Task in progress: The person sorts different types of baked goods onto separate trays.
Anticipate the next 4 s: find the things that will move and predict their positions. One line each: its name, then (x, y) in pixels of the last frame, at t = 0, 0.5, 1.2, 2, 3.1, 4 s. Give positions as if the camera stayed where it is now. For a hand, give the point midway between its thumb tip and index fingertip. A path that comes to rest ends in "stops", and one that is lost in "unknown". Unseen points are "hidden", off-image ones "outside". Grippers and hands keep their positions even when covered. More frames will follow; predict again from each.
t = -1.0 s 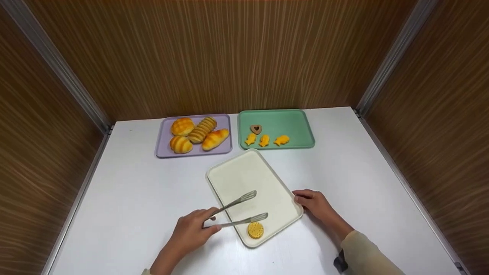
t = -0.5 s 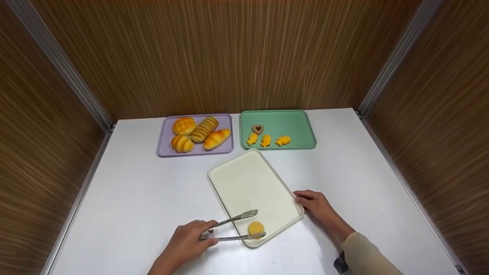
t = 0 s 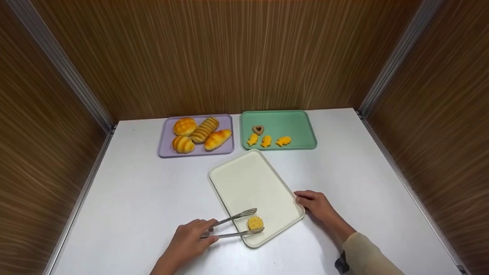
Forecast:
metal tongs: (228, 227) (228, 227) (232, 217) (241, 191) (256, 151) (264, 137)
round yellow cookie: (255, 224) (255, 222) (257, 211) (265, 183) (271, 143) (274, 132)
left hand: (223, 229) (222, 229) (225, 220) (235, 194) (251, 155) (260, 140)

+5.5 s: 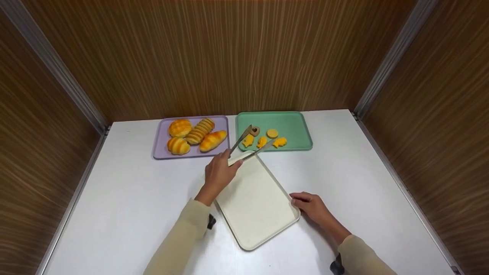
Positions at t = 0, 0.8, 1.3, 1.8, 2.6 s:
metal tongs: (246, 149) (188, 172) (173, 186) (169, 188) (169, 188)
left hand: (240, 154) (183, 183) (168, 193) stops

